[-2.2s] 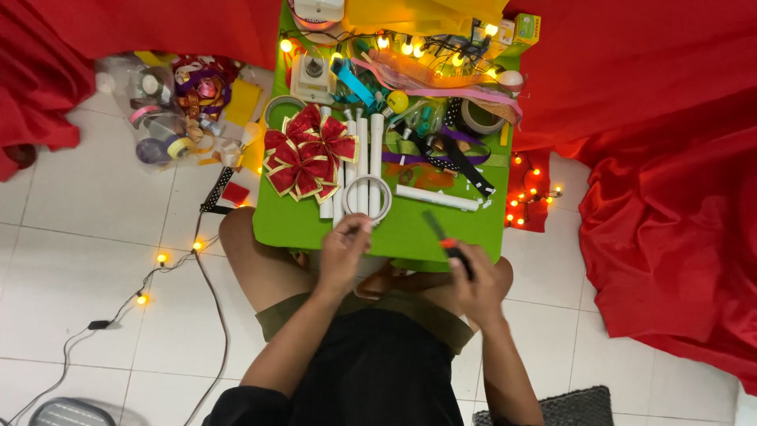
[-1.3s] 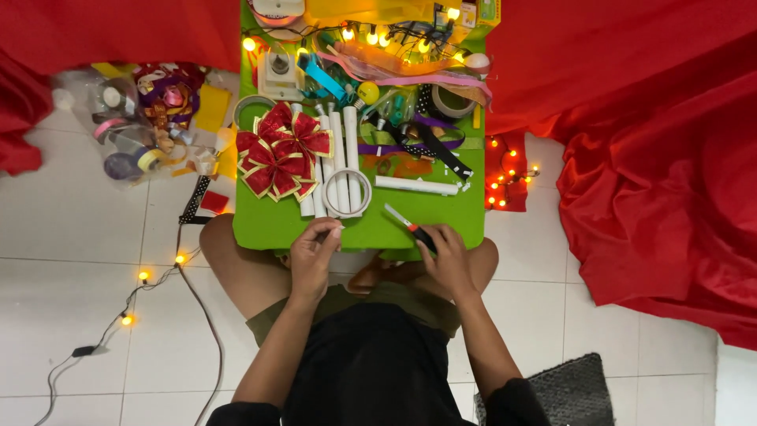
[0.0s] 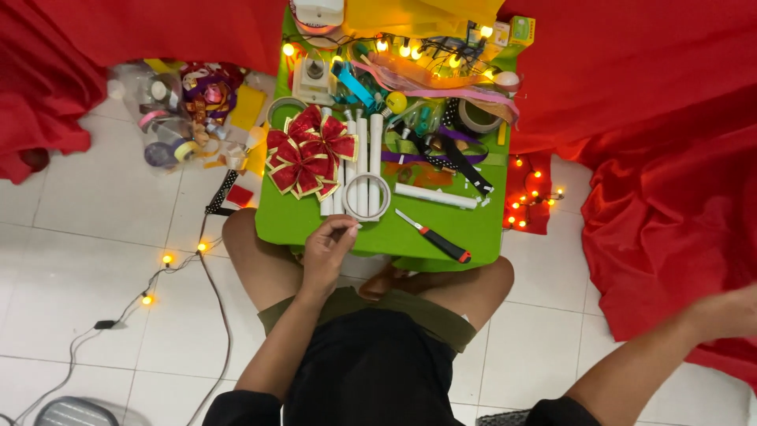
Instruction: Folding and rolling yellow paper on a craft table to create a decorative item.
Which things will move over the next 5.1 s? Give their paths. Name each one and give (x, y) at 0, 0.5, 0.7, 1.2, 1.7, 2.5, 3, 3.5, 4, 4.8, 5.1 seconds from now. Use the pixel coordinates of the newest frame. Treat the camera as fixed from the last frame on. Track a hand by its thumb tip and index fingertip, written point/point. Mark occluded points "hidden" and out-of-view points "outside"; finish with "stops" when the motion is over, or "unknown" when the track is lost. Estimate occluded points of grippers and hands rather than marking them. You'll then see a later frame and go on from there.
white tape roll: (367, 196) (367, 196) (367, 196) (363, 195) (362, 195) (299, 218) (279, 212) (285, 216) stops
small white piece of tape: (357, 226) (353, 239) (351, 220) (349, 214) (347, 214) (240, 245) (290, 228) (379, 247) (399, 256) (410, 257) (412, 254)
left hand: (355, 233)/(357, 226) (356, 239)/(359, 222) (334, 228)/(351, 218) (328, 222)/(347, 213) (328, 221)/(345, 213) (241, 246)/(252, 222) (290, 228)/(295, 216) (373, 246)/(367, 233) (395, 251)/(392, 243) (407, 253)/(408, 242) (409, 250)/(407, 241)
right hand: (755, 283)/(754, 281) (412, 256)/(406, 244) (387, 259)/(383, 245) (369, 236)/(354, 211) (370, 227)/(347, 210) (314, 243)/(294, 235) (296, 240)/(293, 233) (399, 250)/(393, 243) (401, 261)/(398, 253) (410, 259)/(407, 252) (415, 261)/(415, 253)

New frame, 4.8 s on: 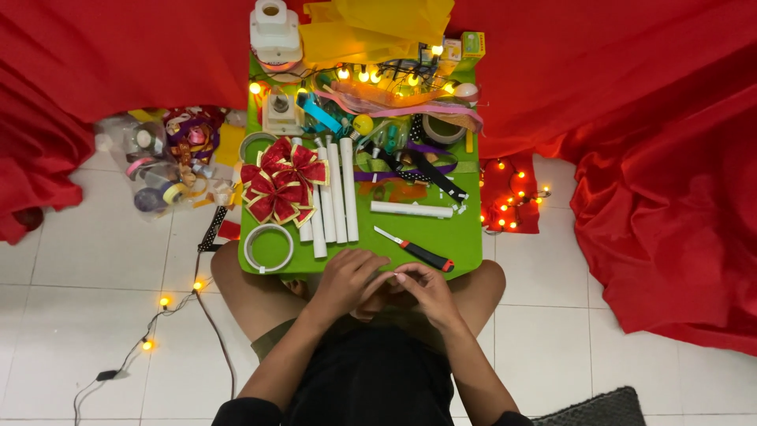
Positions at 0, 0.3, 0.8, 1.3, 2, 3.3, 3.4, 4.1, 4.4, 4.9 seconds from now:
white paper tube: (412, 209) (412, 209) (412, 209) (416, 209) (416, 219) (368, 259) (367, 261) (368, 262) (379, 251) (422, 212)
small white piece of tape: (396, 275) (397, 272) (399, 279) (428, 274) hidden hidden hidden hidden hidden hidden
left hand: (390, 271)/(389, 260) (391, 268)/(389, 259) (393, 277)/(394, 264) (399, 231)/(406, 219) (398, 220)/(405, 216) (372, 269)/(367, 248) (373, 271)/(368, 251) (371, 269)/(367, 252) (382, 257)/(374, 241) (387, 179)/(373, 157)
right hand: (398, 276)/(395, 270) (402, 278)/(401, 270) (403, 280)/(400, 279) (432, 277)/(428, 272) (470, 269)/(466, 263) (399, 261)/(404, 252) (397, 262)/(404, 255) (399, 261)/(406, 255) (405, 268)/(404, 268) (434, 229)/(431, 229)

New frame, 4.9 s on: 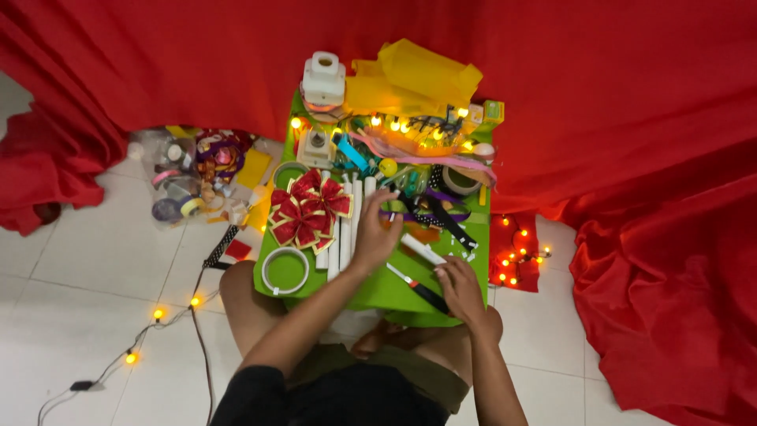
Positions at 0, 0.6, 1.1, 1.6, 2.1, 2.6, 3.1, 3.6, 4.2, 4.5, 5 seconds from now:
yellow paper sheet: (428, 71) (434, 75) (474, 78) (423, 253) (379, 272) (380, 272) (408, 290) (412, 291) (442, 301) (483, 292) (534, 315)
small white piece of tape: hidden hidden hidden (467, 297) (471, 298) (475, 298) (467, 301) (466, 306) (485, 321) (536, 330) (581, 352)
left hand: (402, 217)/(392, 195) (398, 89)/(391, 65) (452, 75)/(459, 56) (399, 229)/(417, 181) (347, 245)/(361, 199) (343, 235)/(319, 188) (400, 300)/(385, 272) (403, 289)/(402, 279) (423, 310)/(422, 302) (440, 272)/(443, 268) (471, 241)/(471, 240)
right hand: (438, 271)/(435, 271) (432, 280)/(433, 271) (452, 280)/(442, 267) (473, 303)/(410, 288) (466, 290)/(416, 277) (474, 298)/(427, 277) (468, 301)/(432, 269) (466, 308)/(436, 272) (486, 321)/(452, 286) (535, 329)/(504, 295) (580, 350)/(556, 311)

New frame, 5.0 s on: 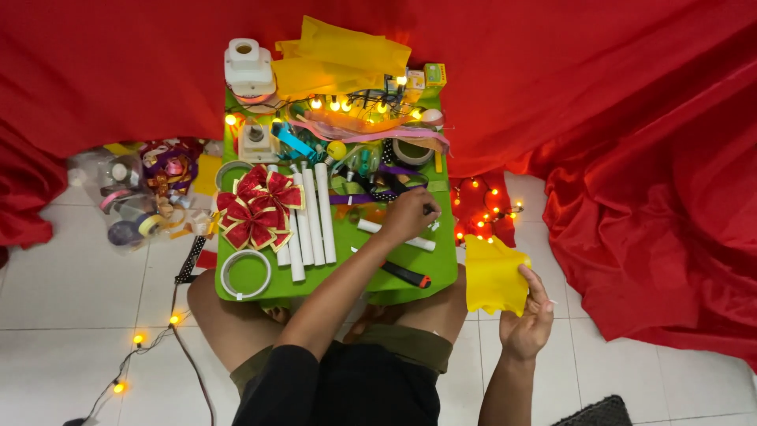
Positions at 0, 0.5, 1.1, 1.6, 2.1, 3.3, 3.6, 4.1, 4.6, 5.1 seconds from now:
left hand: (433, 215)/(434, 214) (437, 214)/(443, 212) (445, 217)/(435, 217) (444, 216)/(440, 215) (450, 214)/(434, 216) (438, 214)/(421, 220) (415, 226)/(414, 220) (431, 225)/(418, 219) (431, 219)/(427, 222) (424, 215)/(410, 227)
right hand: (550, 301)/(521, 268) (550, 298)/(522, 266) (548, 298)/(519, 266) (548, 298)/(519, 267) (548, 299)/(518, 269) (548, 301)/(518, 270) (549, 301)/(519, 270) (549, 301)/(518, 270) (549, 300)/(519, 270) (533, 293)/(503, 265)

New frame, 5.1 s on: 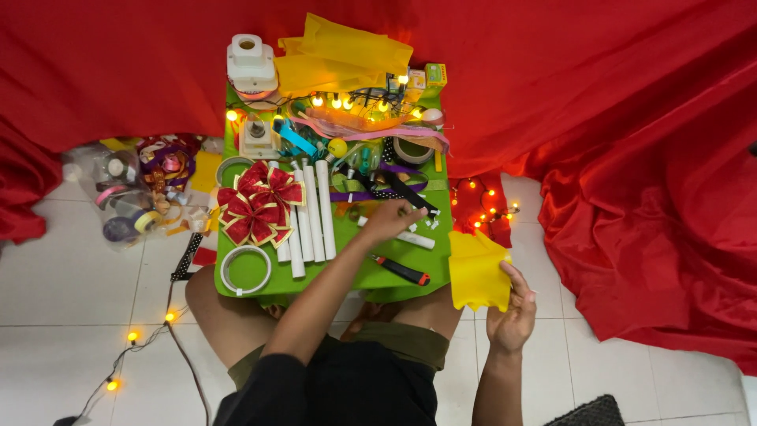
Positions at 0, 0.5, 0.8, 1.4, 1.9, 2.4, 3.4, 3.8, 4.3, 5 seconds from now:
black and red utility knife: (394, 266) (392, 264) (391, 263) (389, 260) (363, 247) (313, 197) (317, 207) stops
yellow paper sheet: (479, 271) (388, 262) (359, 267) (247, 268) (229, 277) (245, 285) (378, 275) (375, 284) (384, 279) (390, 265)
left hand: (424, 212)/(409, 224) (336, 238)/(379, 236) (317, 252)/(337, 243) (201, 270)/(221, 247) (181, 283)/(195, 260) (206, 285)/(225, 266) (341, 272)/(350, 265) (346, 308)/(338, 288) (344, 294)/(346, 284) (356, 280)/(355, 264)
right hand: (531, 291)/(502, 263) (450, 271)/(406, 261) (441, 258)/(400, 264) (396, 282)/(394, 276) (381, 268)/(364, 257) (310, 212)/(316, 223) (438, 254)/(421, 267) (409, 272)/(407, 270) (382, 296)/(380, 279) (398, 290)/(394, 268)

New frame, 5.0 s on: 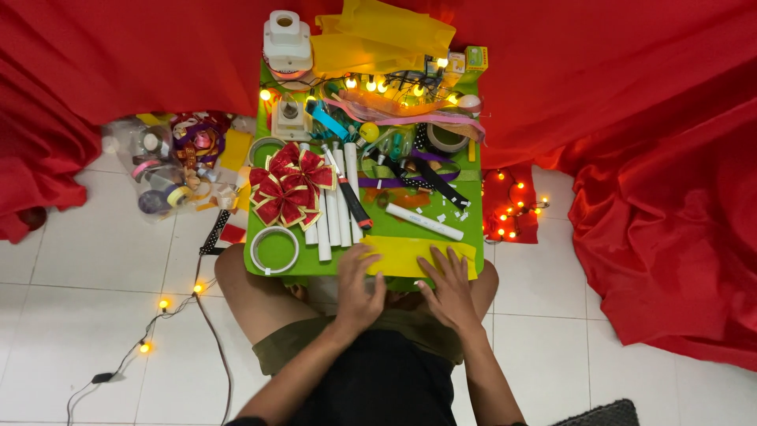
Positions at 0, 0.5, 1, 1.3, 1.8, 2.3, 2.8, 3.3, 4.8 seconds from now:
white paper tube: (425, 221) (424, 220) (416, 242) (413, 252) (413, 254) (409, 252) (410, 251) (409, 252) (411, 243)
left hand: (380, 270)/(380, 254) (410, 211)/(416, 211) (395, 245)/(403, 239) (391, 253)/(400, 247) (394, 257)/(401, 244) (390, 285)/(397, 276) (388, 287)/(396, 276) (394, 282)/(402, 264) (401, 269)/(405, 242)
right hand: (420, 281)/(417, 259) (424, 275)/(420, 256) (428, 279)/(423, 264) (444, 280)/(439, 284) (419, 287)/(421, 284) (421, 284)/(421, 281) (423, 284)/(422, 279) (422, 282)/(421, 278) (421, 265)/(424, 253)

